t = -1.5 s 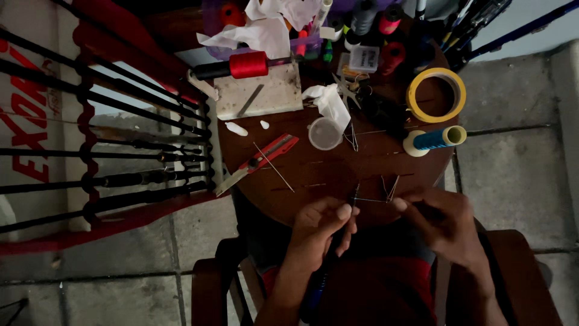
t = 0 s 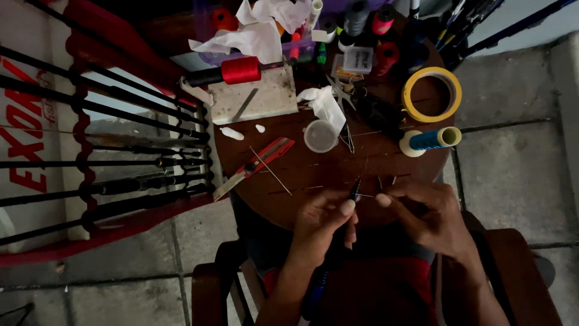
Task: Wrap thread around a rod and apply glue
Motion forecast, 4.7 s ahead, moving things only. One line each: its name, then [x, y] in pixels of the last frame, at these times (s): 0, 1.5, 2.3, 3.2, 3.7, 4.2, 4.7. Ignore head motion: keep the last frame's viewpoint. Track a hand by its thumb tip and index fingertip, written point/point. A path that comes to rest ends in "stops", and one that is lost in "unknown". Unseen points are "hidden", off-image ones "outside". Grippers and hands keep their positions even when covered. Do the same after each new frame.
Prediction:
black and blue telescopic fishing rod: [333, 249] [326, 248] [321, 250] [308, 246] [299, 240] [300, 237] [300, 243]
long thin metal needle: [271, 170] [271, 170] [271, 170] [267, 147] [347, 150] [342, 150] [347, 156]
left hand: [351, 205]/[355, 202] [363, 194]/[359, 196] [352, 180]/[351, 185] [327, 178]/[326, 180] [322, 175]/[323, 179] [322, 175]/[323, 181] [326, 180]/[326, 186]
right hand: [381, 199]/[381, 203] [383, 197]/[374, 200] [292, 189]/[287, 183] [282, 185]/[273, 166] [366, 160]/[370, 156] [356, 159]/[365, 157] [364, 171]/[366, 167]

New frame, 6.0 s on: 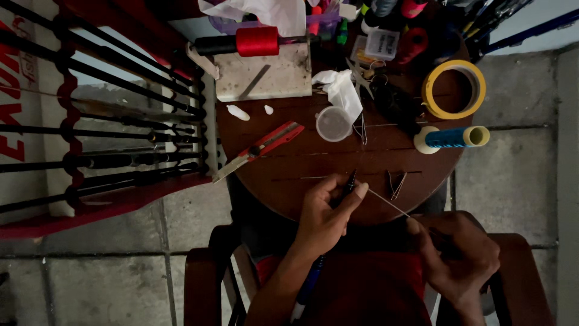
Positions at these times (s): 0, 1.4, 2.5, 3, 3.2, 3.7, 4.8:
black and blue telescopic fishing rod: [326, 246] [311, 236] [335, 252] [351, 251] [355, 250] [357, 250] [337, 246]
long thin metal needle: [389, 203] [361, 142] [433, 168] [432, 221] [426, 223] [419, 217] [308, 159]
left hand: [364, 188]/[362, 193] [342, 172]/[340, 176] [371, 193]/[368, 187] [381, 219]/[368, 174] [389, 229]/[372, 178] [390, 232]/[373, 179] [376, 194]/[373, 168]
right hand: [411, 221]/[416, 221] [374, 153]/[382, 150] [456, 190]/[460, 195] [458, 237]/[463, 240] [454, 240]/[457, 240] [443, 238]/[452, 237] [327, 182]/[334, 176]

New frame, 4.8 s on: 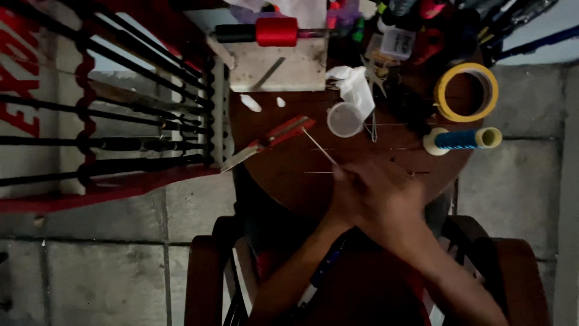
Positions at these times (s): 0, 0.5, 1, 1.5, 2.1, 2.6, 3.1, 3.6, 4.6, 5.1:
black and blue telescopic fishing rod: [342, 240] [340, 237] [332, 233] [346, 232] [345, 234] [354, 240] [357, 240] stops
long thin metal needle: [321, 149] [279, 136] [291, 147] stops
small metal thread snips: [404, 185] [404, 185] [404, 185] [404, 185] [422, 191] [451, 217] [440, 203] [424, 204] [418, 203] [417, 203]
left hand: [383, 191]/[381, 165] [374, 179]/[368, 159] [374, 174]/[364, 158] [378, 169]/[378, 165] [390, 186]/[386, 178] [400, 198]/[389, 198] [408, 200]/[403, 202] [405, 205]/[406, 213] [406, 207]/[410, 209] [407, 205]/[405, 217]
right hand: [338, 173]/[346, 167] [293, 156]/[298, 153] [362, 287]/[350, 287] [407, 235]/[410, 240] [414, 199]/[415, 185] [462, 221]/[485, 202] [437, 224]/[470, 210] [425, 224]/[454, 209] [425, 224]/[454, 213] [425, 220]/[443, 207]

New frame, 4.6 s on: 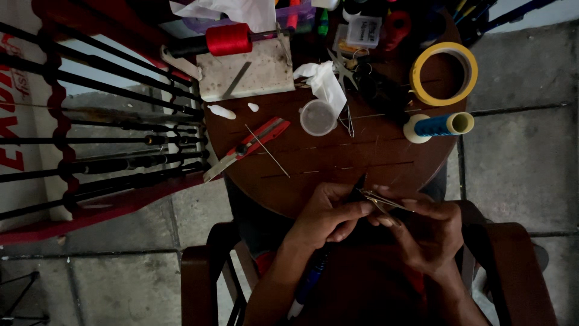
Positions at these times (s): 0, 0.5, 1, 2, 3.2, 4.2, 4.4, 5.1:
black and blue telescopic fishing rod: [326, 246] [326, 246] [304, 235] [291, 235] [301, 255] [305, 263] stops
small metal thread snips: [382, 202] [381, 201] hidden hidden [381, 174] stops
left hand: [370, 207]/[378, 207] [371, 205]/[373, 216] [339, 182]/[342, 183] [320, 180]/[326, 185] [327, 204]/[322, 202] [333, 221]/[331, 216] stops
right hand: [389, 223]/[415, 210] [389, 219]/[404, 205] [374, 174]/[395, 168] [339, 188]/[329, 178] unknown

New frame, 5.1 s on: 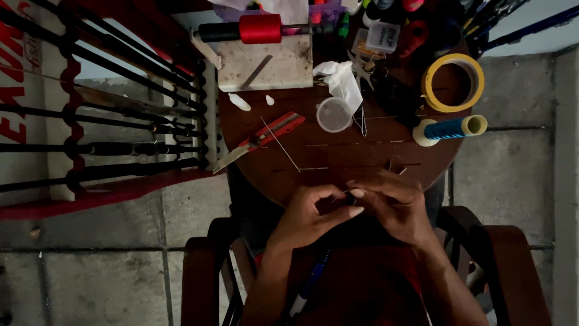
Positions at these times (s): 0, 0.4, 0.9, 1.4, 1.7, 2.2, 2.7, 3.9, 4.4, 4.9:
black and blue telescopic fishing rod: [327, 249] [328, 249] [328, 245] [302, 239] [313, 240] [333, 220] [369, 198] [395, 168] [390, 163] [356, 186]
left hand: [360, 207]/[355, 207] [361, 209]/[354, 206] [358, 205]/[350, 202] [321, 190]/[317, 191] [334, 200]/[334, 206] [347, 204]/[345, 207] [361, 230]/[353, 235] [354, 223]/[355, 227] [367, 208]/[365, 221] [357, 197]/[349, 202]
right hand: [357, 190]/[350, 186] [357, 189]/[352, 189] [352, 187]/[348, 186] [349, 166]/[350, 148] [330, 184]/[324, 182] [344, 145]/[340, 166] [472, 34]/[442, 41] outside/[478, 29] outside/[488, 22] [410, 61]/[381, 87]

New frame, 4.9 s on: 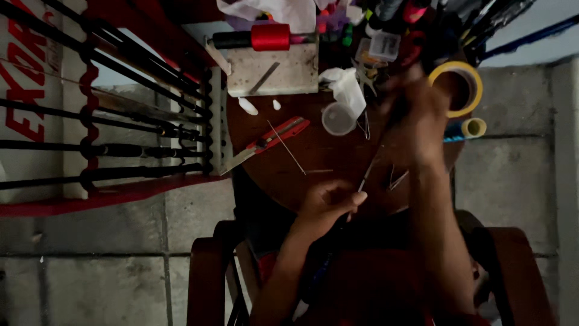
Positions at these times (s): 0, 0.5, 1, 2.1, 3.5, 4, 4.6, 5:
black and blue telescopic fishing rod: [362, 186] [337, 205] [301, 232] [294, 196] [307, 166] [311, 163] stops
small white glue bottle: [248, 106] [248, 106] [248, 106] [381, 129] [369, 137] stops
left hand: [363, 197]/[355, 202] [345, 198]/[340, 200] [329, 188]/[328, 188] [305, 166]/[302, 176] [311, 159]/[309, 165] [316, 157]/[317, 163] stops
right hand: [413, 66]/[385, 92] [351, 162]/[344, 176] [237, 123]/[250, 106] [376, 130]/[386, 118] [355, 133]/[364, 127] [354, 132]/[357, 118] stops

